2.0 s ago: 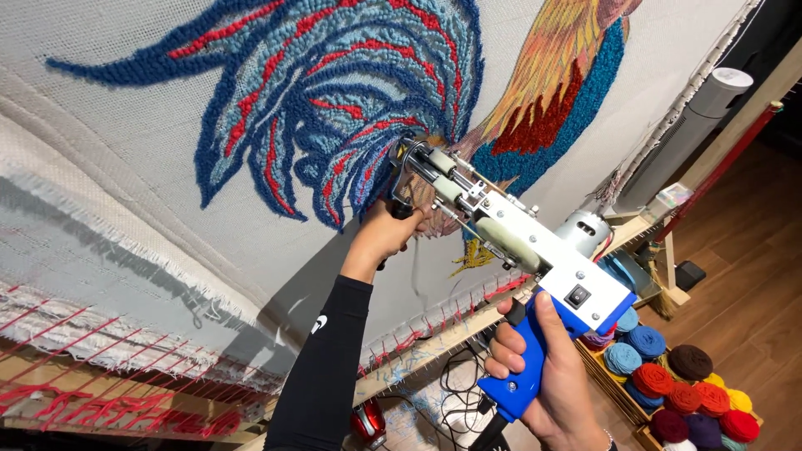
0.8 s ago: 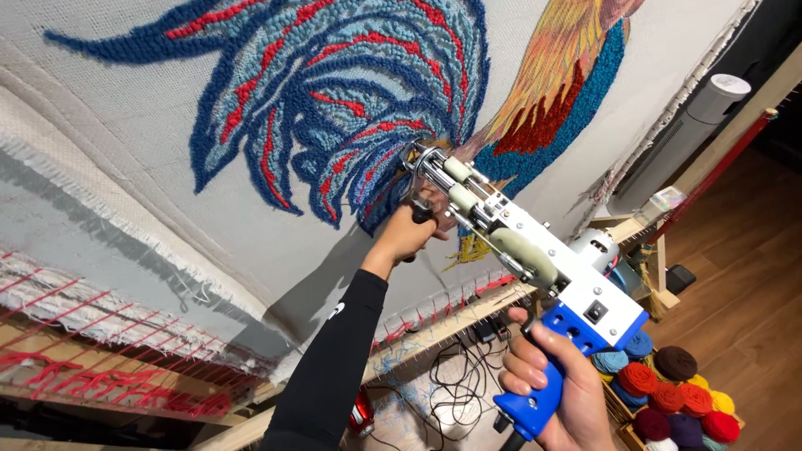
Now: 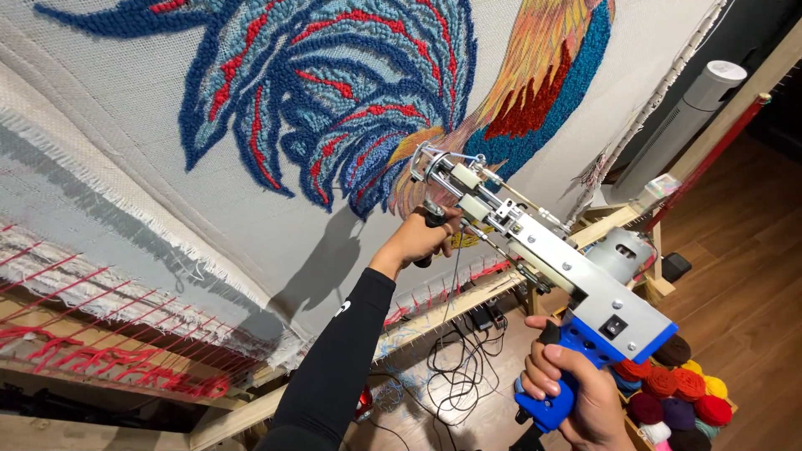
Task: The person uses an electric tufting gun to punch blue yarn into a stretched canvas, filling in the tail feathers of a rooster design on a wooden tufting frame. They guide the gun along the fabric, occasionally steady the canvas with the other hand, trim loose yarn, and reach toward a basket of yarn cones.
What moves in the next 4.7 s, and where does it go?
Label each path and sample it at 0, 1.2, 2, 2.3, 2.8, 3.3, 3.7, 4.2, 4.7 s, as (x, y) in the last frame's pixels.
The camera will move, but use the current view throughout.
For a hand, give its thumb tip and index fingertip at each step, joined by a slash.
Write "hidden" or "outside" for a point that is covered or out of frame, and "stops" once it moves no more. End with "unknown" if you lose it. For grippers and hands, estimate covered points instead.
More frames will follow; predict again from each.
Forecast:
silver and blue tufting gun: (558, 261) (521, 239) (506, 224) (511, 224) (516, 221) (546, 247) (559, 253) (448, 261) (361, 305)
left hand: (451, 229)/(462, 216) (437, 207)/(441, 199) (422, 187)/(419, 180) (420, 189)/(425, 182) (425, 186)/(427, 180) (455, 210)/(459, 210) (472, 221)/(473, 215) (366, 273)/(363, 274) (299, 323)/(299, 323)
right hand: (551, 349)/(528, 322) (509, 319)/(497, 296) (485, 291)/(475, 287) (489, 292)/(478, 286) (496, 290)/(486, 288) (539, 338)/(517, 314) (576, 351)/(550, 328) (596, 199)/(507, 203) (392, 182)/(403, 129)

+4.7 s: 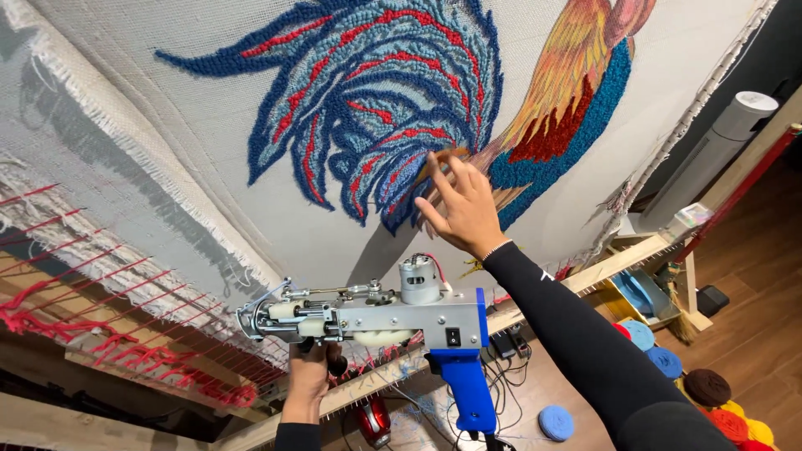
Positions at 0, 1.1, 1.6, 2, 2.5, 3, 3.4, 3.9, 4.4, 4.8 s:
silver and blue tufting gun: (382, 319) (476, 351) (538, 382) (618, 395) (651, 416) (628, 389) (619, 355) (603, 317) (530, 295) (513, 293)
left hand: (324, 334)/(324, 333) (417, 379)/(416, 379) (473, 408)/(470, 409) (492, 407)/(478, 399) (551, 424)/(531, 403) (511, 390)/(490, 378) (519, 355)/(510, 347) (499, 310)/(490, 297) (441, 292)/(443, 293) (427, 291)/(430, 282)
right hand: (418, 202)/(431, 155) (592, 261)/(558, 251) outside/(684, 434) outside outside outside/(689, 446) (702, 441)/(652, 411) (659, 395)/(614, 376) (576, 363)/(547, 355) (548, 360)/(526, 347)

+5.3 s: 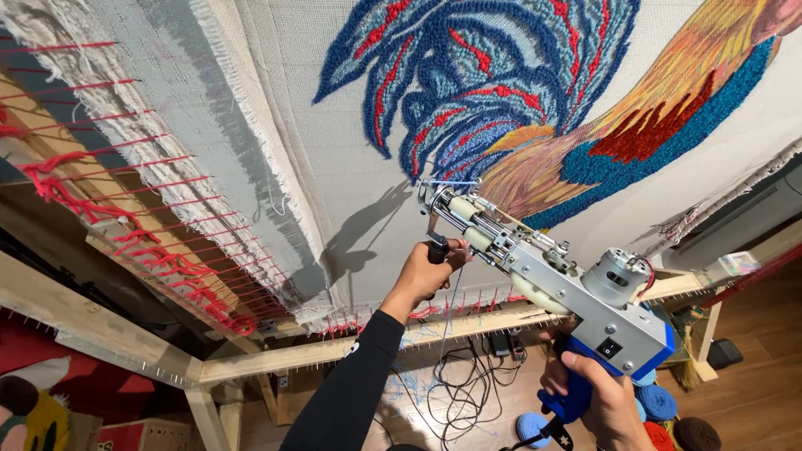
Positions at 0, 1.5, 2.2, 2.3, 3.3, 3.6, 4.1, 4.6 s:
silver and blue tufting gun: (551, 279) (511, 278) (512, 266) (515, 267) (508, 289) (513, 275) (507, 262) (518, 267)
small metal scissors: hidden hidden hidden hidden hidden hidden (686, 192) (593, 143)
left hand: (469, 255)/(467, 250) (452, 272)/(448, 279) (480, 281)/(474, 278) (485, 283)/(478, 279) (483, 310)/(478, 310) (485, 304)/(481, 298) (453, 273)/(439, 263) (442, 243)/(428, 219)
right hand: (568, 357)/(545, 337) (597, 323)/(591, 280) (579, 282)/(577, 287) (566, 288)/(568, 288) (530, 289)/(531, 291) (536, 298)/(527, 294) (666, 189)/(630, 196) (556, 148)/(546, 145)

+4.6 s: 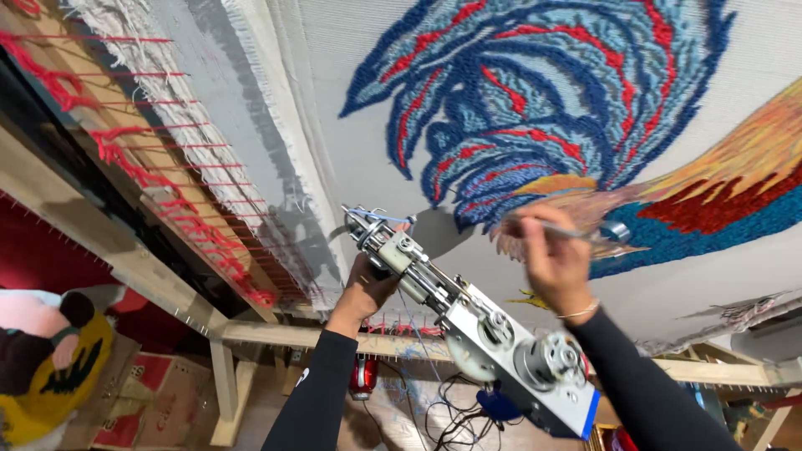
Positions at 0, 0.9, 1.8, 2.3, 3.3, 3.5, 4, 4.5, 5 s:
silver and blue tufting gun: (470, 326) (468, 338) (466, 343) (465, 340) (465, 340) (466, 341) (466, 339) (466, 337) (475, 342)
small metal scissors: (570, 232) (505, 246) (501, 254) (501, 257) (500, 255) (500, 253) (503, 256) (515, 258) (547, 302)
left hand: (403, 275)/(398, 247) (418, 277)/(418, 249) (413, 273)/(417, 246) (410, 274)/(412, 255) (409, 275)/(405, 254) (409, 274)/(406, 253) (412, 273)/(410, 253) (411, 275)/(409, 256) (410, 304)/(403, 288)
right hand: (527, 224)/(521, 216) (476, 216)/(479, 207) (470, 215)/(470, 208) (469, 217)/(469, 209) (466, 216)/(466, 209) (468, 214)/(468, 207) (469, 217)/(468, 209) (480, 221)/(476, 211) (553, 309)/(559, 311)

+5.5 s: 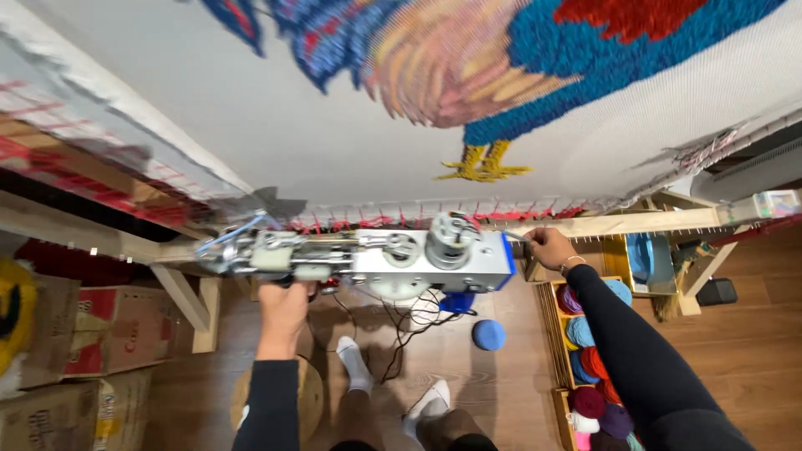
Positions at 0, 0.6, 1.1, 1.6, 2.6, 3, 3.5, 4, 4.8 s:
silver and blue tufting gun: (376, 259) (362, 307) (382, 277) (443, 238) (534, 270) (568, 297) (526, 268) (517, 262) (507, 259)
small metal scissors: (523, 238) (507, 233) hidden hidden hidden hidden hidden hidden hidden
left hand: (314, 264)/(306, 253) (308, 325)/(302, 316) (326, 299)/(318, 289) (353, 241)/(353, 247) (390, 205)/(408, 209) (431, 229)/(442, 231) (431, 211)/(439, 189) (427, 207)/(435, 191) (416, 203)/(426, 183)
right hand: (528, 243)/(528, 241) (521, 227)/(519, 232) (494, 253)/(477, 247) (524, 304)/(491, 282) (619, 410)/(544, 347) (635, 441)/(547, 373) (545, 386)/(531, 356) (545, 394)/(520, 356) (533, 382)/(505, 349)

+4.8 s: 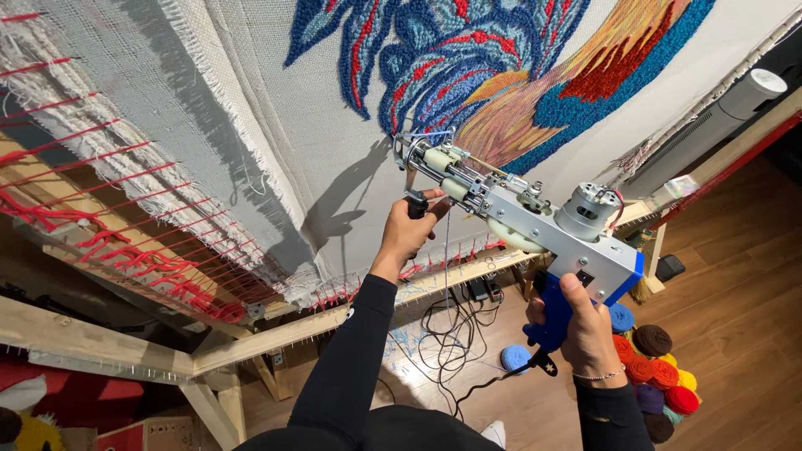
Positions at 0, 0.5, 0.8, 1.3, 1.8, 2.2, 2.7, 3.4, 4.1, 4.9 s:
silver and blue tufting gun: (520, 218) (472, 222) (472, 217) (472, 219) (465, 215) (464, 213) (462, 215) (453, 213) (570, 236) (541, 231)
left hand: (446, 203)/(443, 193) (413, 187)/(413, 187) (400, 190)/(408, 189) (412, 178)/(414, 193) (418, 175)/(405, 191) (414, 174)/(406, 183) (415, 176)/(414, 178) (440, 157)/(445, 154) (462, 217)/(476, 217) (450, 218)/(458, 221)
right hand: (568, 275)/(537, 277) (480, 285)/(466, 282) (481, 276)/(465, 286) (472, 277)/(465, 278) (465, 281)/(470, 280) (462, 283)/(470, 275) (468, 284)/(472, 267) (476, 287)/(479, 260) (596, 318)/(585, 314) (570, 302)/(545, 280)

